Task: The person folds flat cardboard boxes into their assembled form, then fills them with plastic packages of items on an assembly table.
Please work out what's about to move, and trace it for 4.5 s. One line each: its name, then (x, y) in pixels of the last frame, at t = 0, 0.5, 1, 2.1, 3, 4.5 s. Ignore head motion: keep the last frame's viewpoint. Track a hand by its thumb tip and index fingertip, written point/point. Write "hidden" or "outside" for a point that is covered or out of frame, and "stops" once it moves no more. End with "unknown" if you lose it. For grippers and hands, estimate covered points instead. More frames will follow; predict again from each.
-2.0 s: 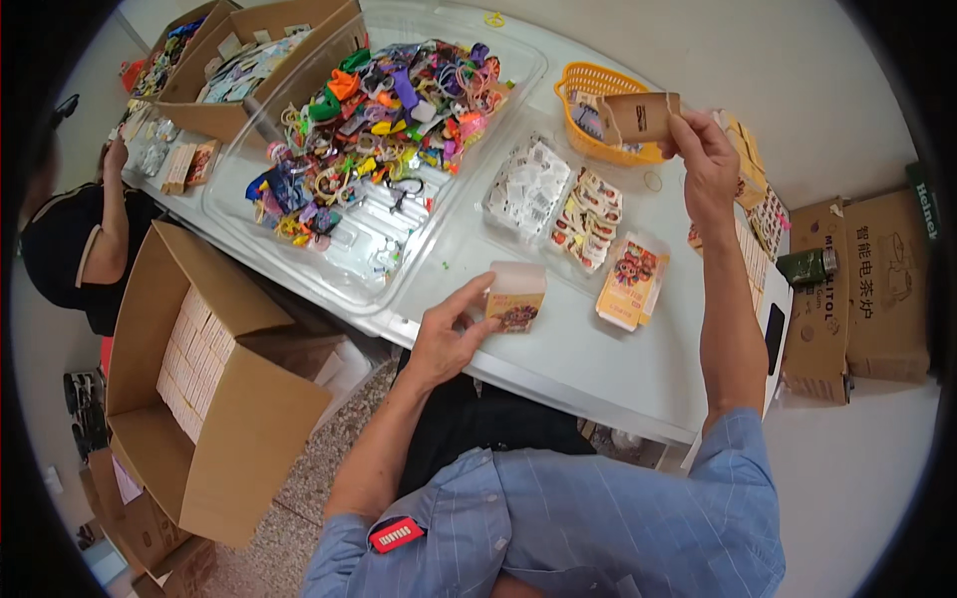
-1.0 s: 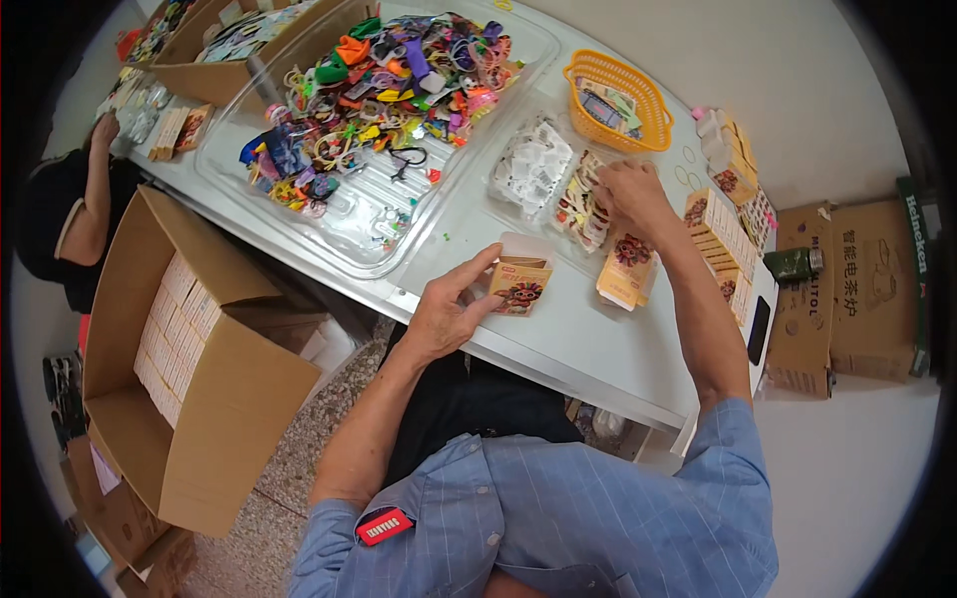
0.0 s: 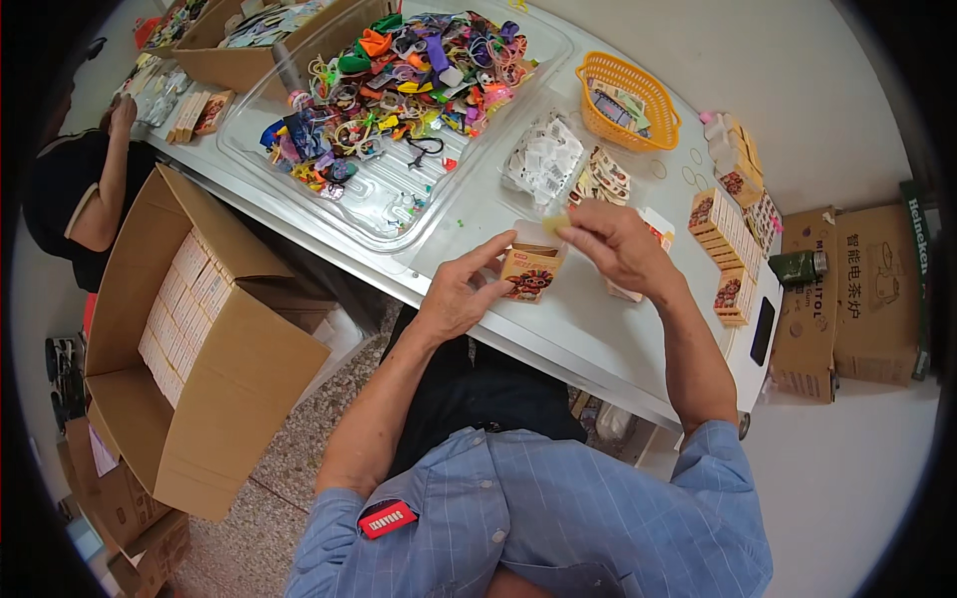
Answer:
right hand: (567, 235)/(561, 224) (553, 165)/(553, 147) (555, 153)/(562, 155) (564, 169)/(558, 155) (563, 176)/(563, 170) (385, 135)/(389, 130)

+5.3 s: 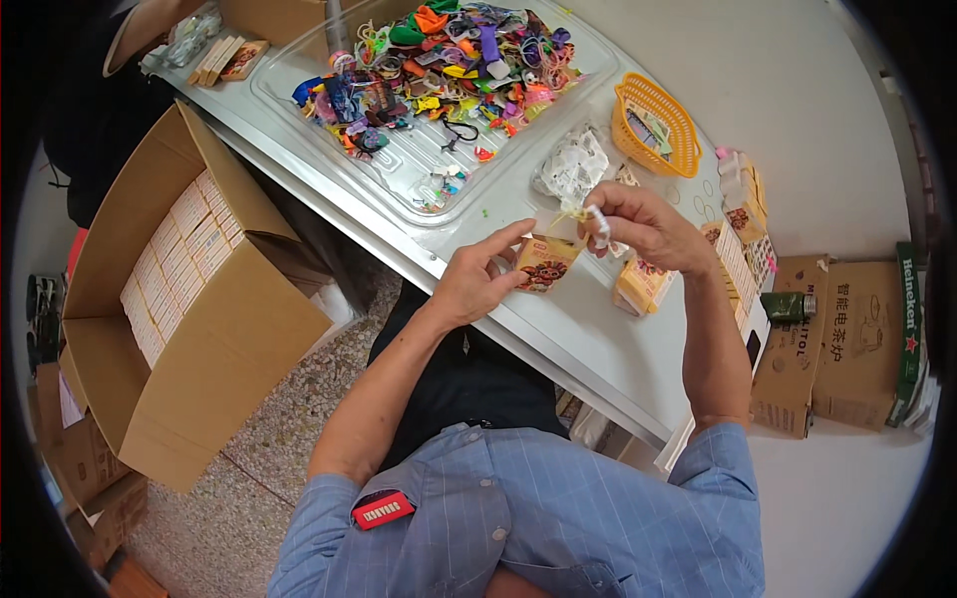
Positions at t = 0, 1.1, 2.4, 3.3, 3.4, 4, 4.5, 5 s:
white toy with yellow loop: (591, 223) (557, 228) (557, 238) hidden hidden hidden hidden hidden
left hand: (523, 281)/(530, 220) (524, 283)/(531, 223) (523, 282)/(533, 227) (521, 284)/(536, 232) (521, 285)/(538, 234) (515, 253)/(529, 237) (530, 252)/(533, 249) (521, 260)/(535, 246)
right hand: (593, 222)/(589, 223) (575, 235)/(582, 230) (558, 271)/(555, 248) (591, 256)/(587, 237) (615, 247)/(608, 235) (563, 267)/(552, 252) (562, 271)/(554, 252) (553, 278)/(556, 255)

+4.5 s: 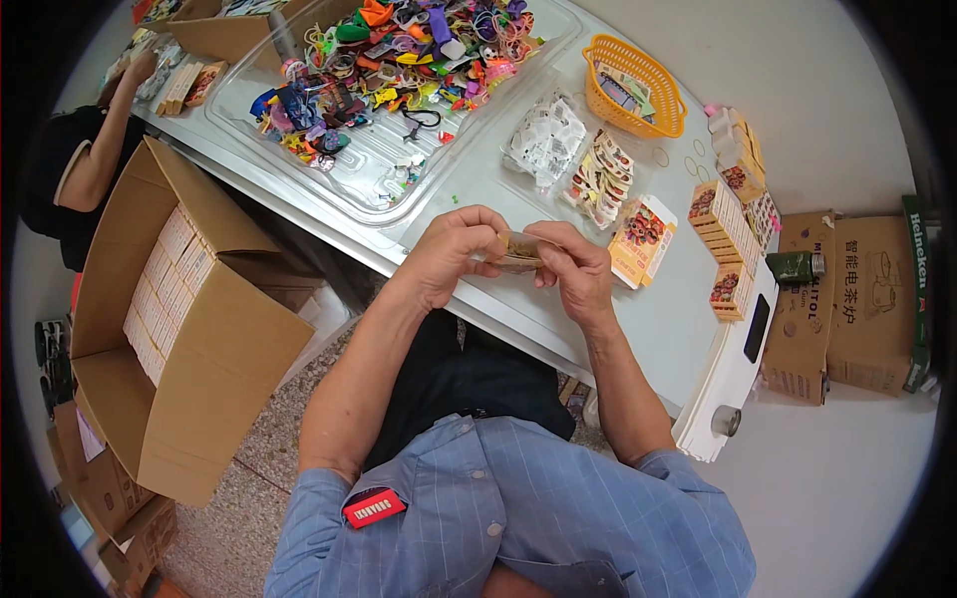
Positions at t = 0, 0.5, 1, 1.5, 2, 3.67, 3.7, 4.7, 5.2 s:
small orange printed box: (517, 251) (517, 248) (515, 256) (514, 257) (513, 257) (505, 254) (499, 255) (727, 280) (727, 280)
left hand: (505, 234)/(509, 230) (498, 244)/(510, 227) (507, 246)/(517, 230) (514, 237)/(520, 229) (512, 246)/(522, 229) (494, 241)/(495, 221) (489, 241)/(490, 218) (486, 235)/(486, 209) (486, 235)/(486, 210)
right hand: (543, 251)/(532, 231) (536, 258)/(535, 234) (535, 257)/(536, 237) (546, 246)/(537, 236) (538, 258)/(539, 241) (523, 264)/(543, 222) (519, 270)/(539, 229) (665, 239)/(674, 256) (674, 239)/(664, 251)

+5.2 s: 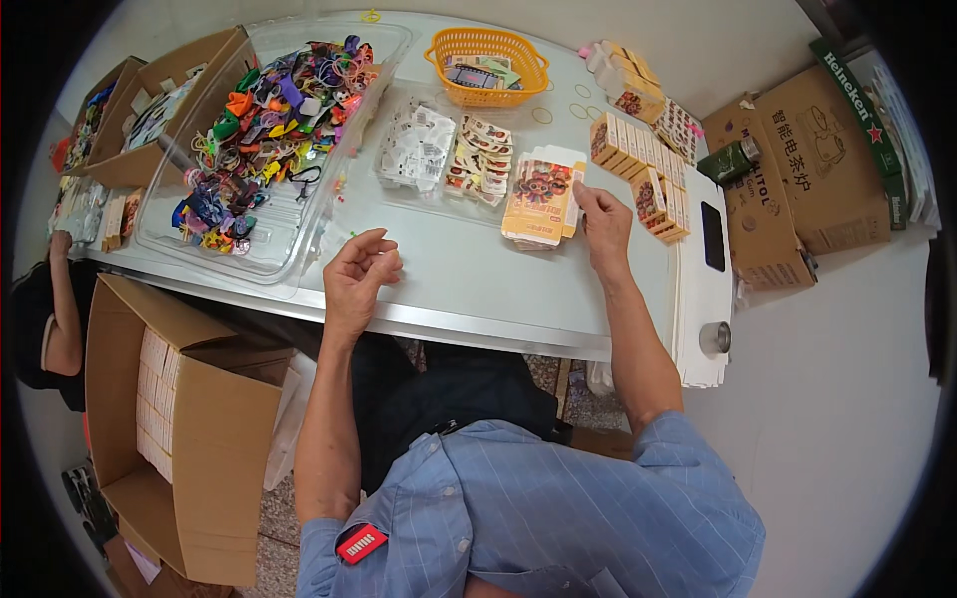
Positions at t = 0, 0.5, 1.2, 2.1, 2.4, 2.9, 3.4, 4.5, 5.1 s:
small orange printed box: (543, 194) (452, 269) (397, 275) (399, 365) (403, 360) (380, 412) (377, 407) (403, 439) (403, 445)
left hand: (390, 254)/(385, 232) (440, 256)/(444, 250) (387, 255)/(391, 255) (416, 364)/(423, 298) (429, 347)/(396, 311) (383, 383)/(356, 375) (380, 389)/(338, 375) (392, 411)/(381, 393) (391, 420)/(391, 409)
right hand: (577, 185)/(573, 200) (543, 232)/(551, 231) (648, 191)/(659, 198) (438, 350)/(423, 354) (424, 371)/(415, 353) (401, 390)/(407, 396) (399, 380)/(396, 381) (414, 391)/(403, 372) (411, 403)/(404, 400)

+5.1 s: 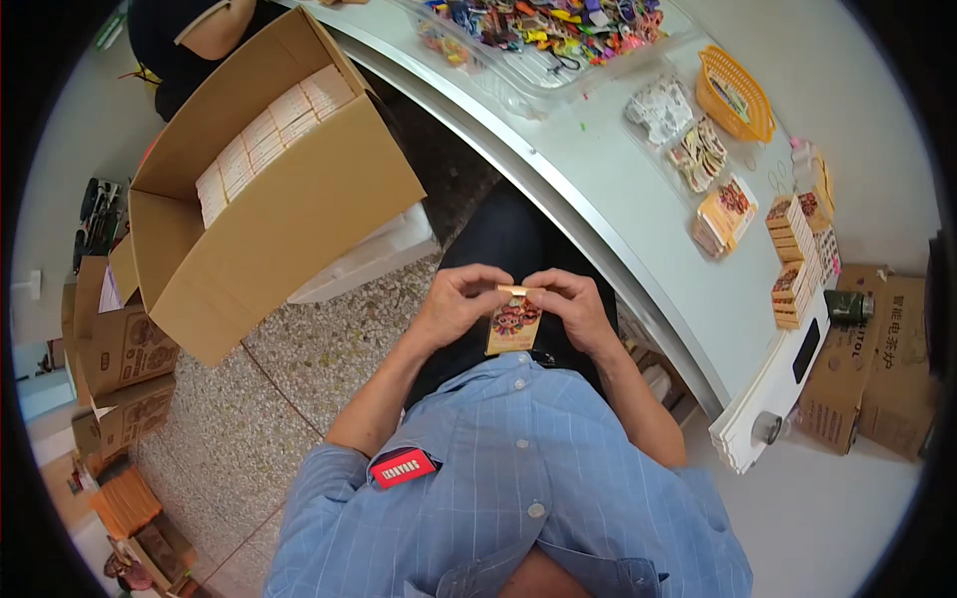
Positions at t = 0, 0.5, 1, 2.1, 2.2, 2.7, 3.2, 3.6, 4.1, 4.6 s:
small orange printed box: (514, 318) (513, 319) (513, 318) (565, 261) (590, 256) (607, 178) (616, 198) (632, 190) stops
tan printed card: hidden hidden hidden hidden hidden hidden hidden (768, 107) (694, 138) (676, 142)
dark purple picture card: hidden hidden hidden hidden hidden (734, 85) (708, 89) (697, 102) (673, 130) (656, 128)
left hand: (505, 296)/(509, 288) (501, 299)/(507, 291) (502, 309)/(503, 287) (551, 261)/(551, 208) (566, 259)/(568, 211) (593, 186)/(592, 146) (597, 212)/(596, 163) (612, 199)/(613, 155) stops
right hand: (534, 293)/(526, 288) (532, 303)/(522, 292) (527, 302)/(515, 288) (608, 302)/(621, 259) (617, 275)/(637, 231) (740, 118)/(747, 109) (711, 106)/(717, 83) (770, 101)/(763, 82) (696, 132)/(692, 127) (676, 137)/(687, 152)

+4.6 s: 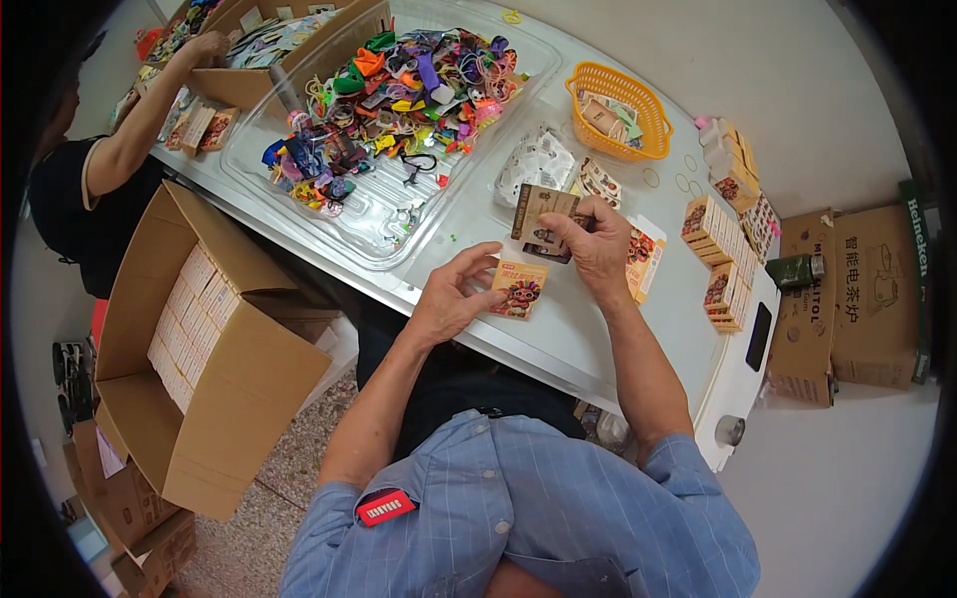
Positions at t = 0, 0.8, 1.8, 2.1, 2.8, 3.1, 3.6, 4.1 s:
tan printed card: (549, 221) (601, 136) (534, 244) hidden hidden hidden hidden hidden
dark purple picture card: (523, 214) (574, 131) stops
small red and cream packet: hidden hidden hidden hidden (602, 186) (605, 185) (536, 254) hidden
right hand: (548, 216)/(564, 226) (608, 121)/(607, 121) (565, 236)/(555, 221) (560, 254)/(553, 238) (608, 198)/(612, 199) (610, 192)/(616, 192) (546, 256)/(545, 247) (587, 184)/(589, 174)

